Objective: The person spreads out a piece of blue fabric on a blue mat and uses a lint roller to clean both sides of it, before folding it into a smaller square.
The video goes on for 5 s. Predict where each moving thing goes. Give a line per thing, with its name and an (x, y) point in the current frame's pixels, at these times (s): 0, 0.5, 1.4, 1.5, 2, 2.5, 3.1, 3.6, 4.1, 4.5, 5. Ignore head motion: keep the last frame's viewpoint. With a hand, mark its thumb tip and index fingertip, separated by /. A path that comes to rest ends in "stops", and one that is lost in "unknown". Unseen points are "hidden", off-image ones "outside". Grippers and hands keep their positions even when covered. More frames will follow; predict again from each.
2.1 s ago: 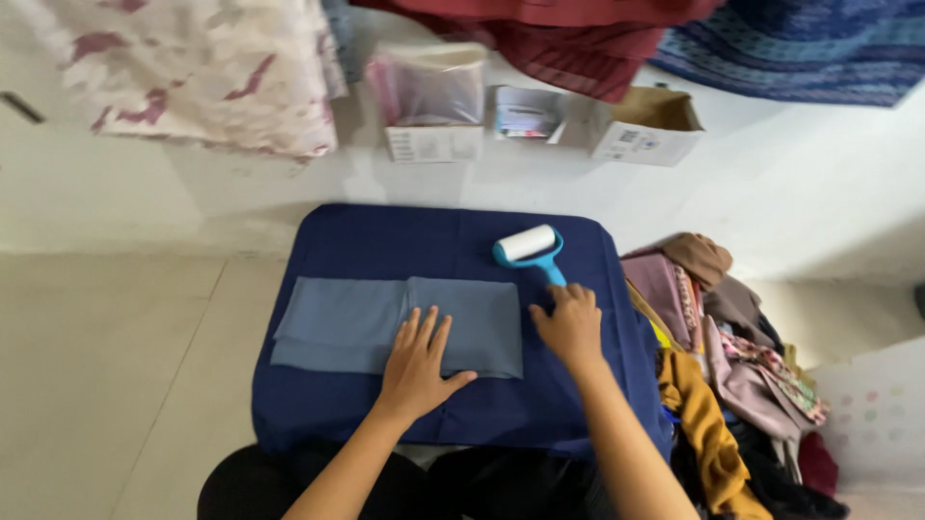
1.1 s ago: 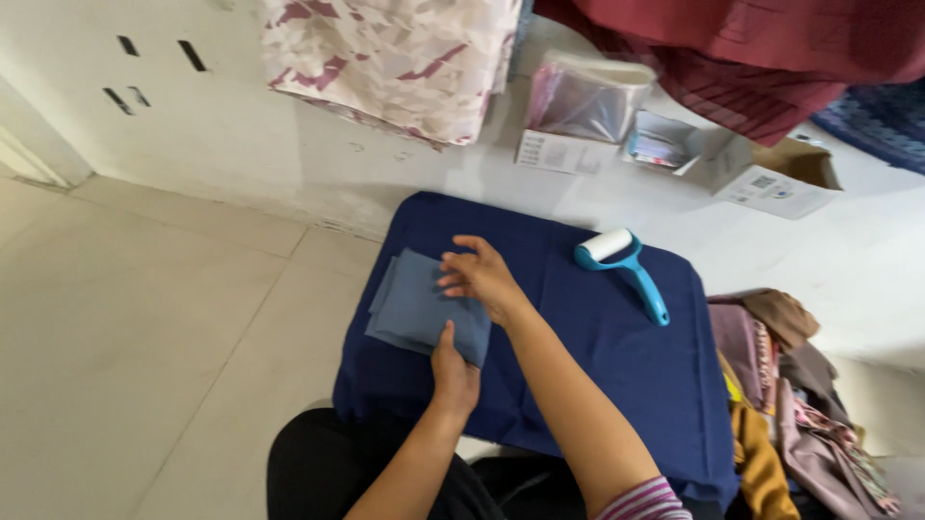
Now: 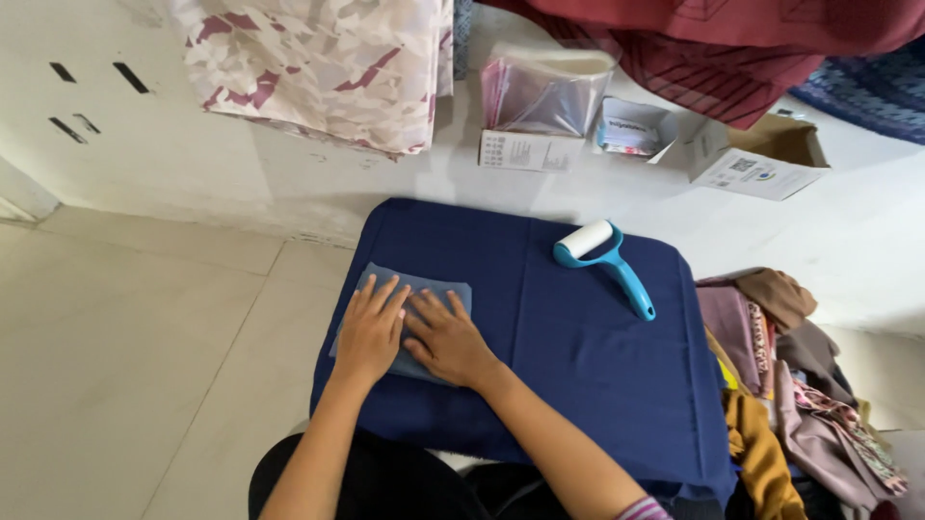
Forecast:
grey-blue folded fabric: (403, 325) (409, 321) (505, 334) stops
blue lint roller with white roll: (601, 257) (601, 257) (585, 242) (552, 255) (562, 292) (567, 290) (575, 330) (511, 362) (587, 361) (541, 325) (564, 310)
left hand: (400, 311)/(408, 287) (401, 311)/(400, 287) (477, 339)/(466, 311) (464, 309)/(466, 290) (465, 310)/(466, 282) (464, 309)/(465, 282) (465, 309)/(464, 282) (475, 314)/(476, 287) (488, 331)/(480, 298) (483, 331)/(477, 297) (474, 332)/(469, 297)
right hand: (405, 343)/(400, 314) (427, 342)/(426, 294) (593, 250)/(598, 250) (566, 241)/(570, 259) (569, 273)/(582, 288) (576, 273)/(597, 286) (581, 312)/(602, 327) (510, 339)/(529, 351) (593, 342)/(611, 362) (546, 306)/(565, 318) (571, 290)/(584, 310)

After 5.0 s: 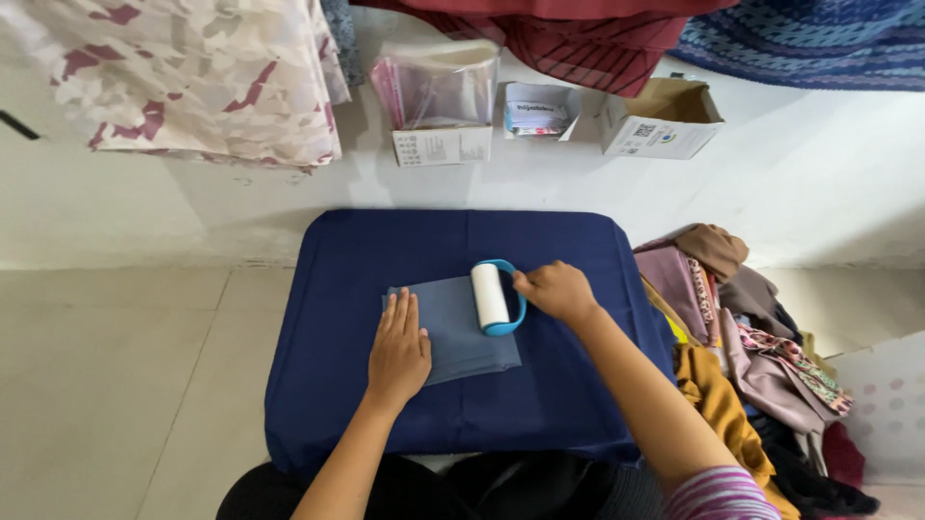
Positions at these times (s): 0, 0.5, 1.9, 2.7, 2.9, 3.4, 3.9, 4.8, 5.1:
grey-blue folded fabric: (451, 331) (451, 331) (451, 331) (451, 331) (451, 331) (451, 328) (464, 293) (466, 328) (466, 328)
blue lint roller with white roll: (509, 295) (450, 291) (536, 314) (564, 283) (556, 257) (561, 260) (561, 260) (552, 250) (513, 307)
left hand: (422, 332)/(413, 297) (422, 332)/(412, 297) (423, 332)/(413, 298) (424, 331)/(413, 297) (423, 333)/(412, 299) (417, 329)/(410, 295) (407, 255)/(446, 269) (470, 366)/(454, 328) (487, 390)/(479, 361)
right hand: (513, 275)/(531, 291) (454, 270)/(474, 284) (543, 296)/(562, 309) (581, 274)/(586, 298) (567, 262)/(575, 260) (477, 321)/(494, 304) (467, 342)/(438, 310) (558, 252)/(572, 264) (523, 333)/(542, 320)

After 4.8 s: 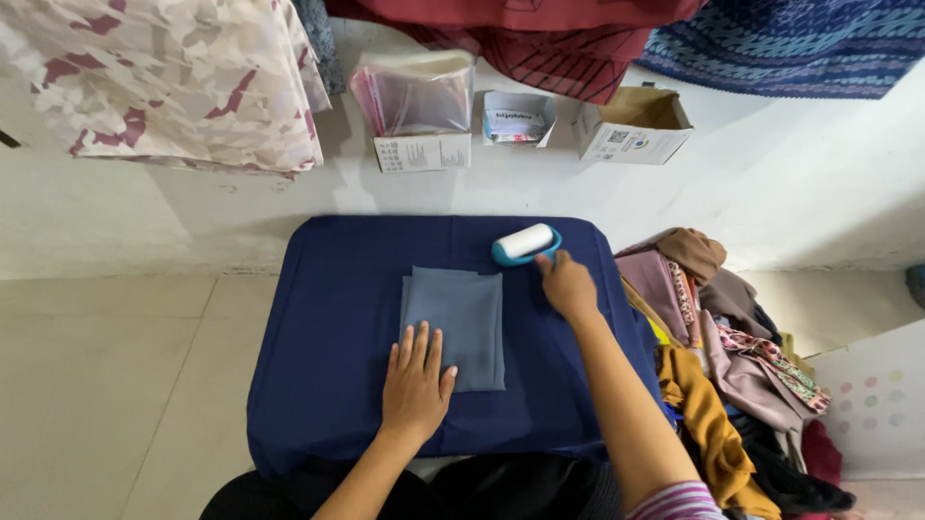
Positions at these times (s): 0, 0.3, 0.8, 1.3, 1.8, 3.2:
blue lint roller with white roll: (535, 253) (495, 308) (450, 291) (422, 327) (424, 284) (540, 235)
left hand: (454, 367)/(438, 331) (470, 391)/(462, 362) (465, 408)/(460, 373) (466, 410)/(461, 379) (464, 414)/(459, 376) (451, 342)/(425, 306)
right hand: (540, 256)/(555, 267) (505, 334)/(524, 321) (452, 308)/(452, 294) (426, 347)/(425, 331) (432, 294)/(448, 269) (538, 247)/(548, 233)

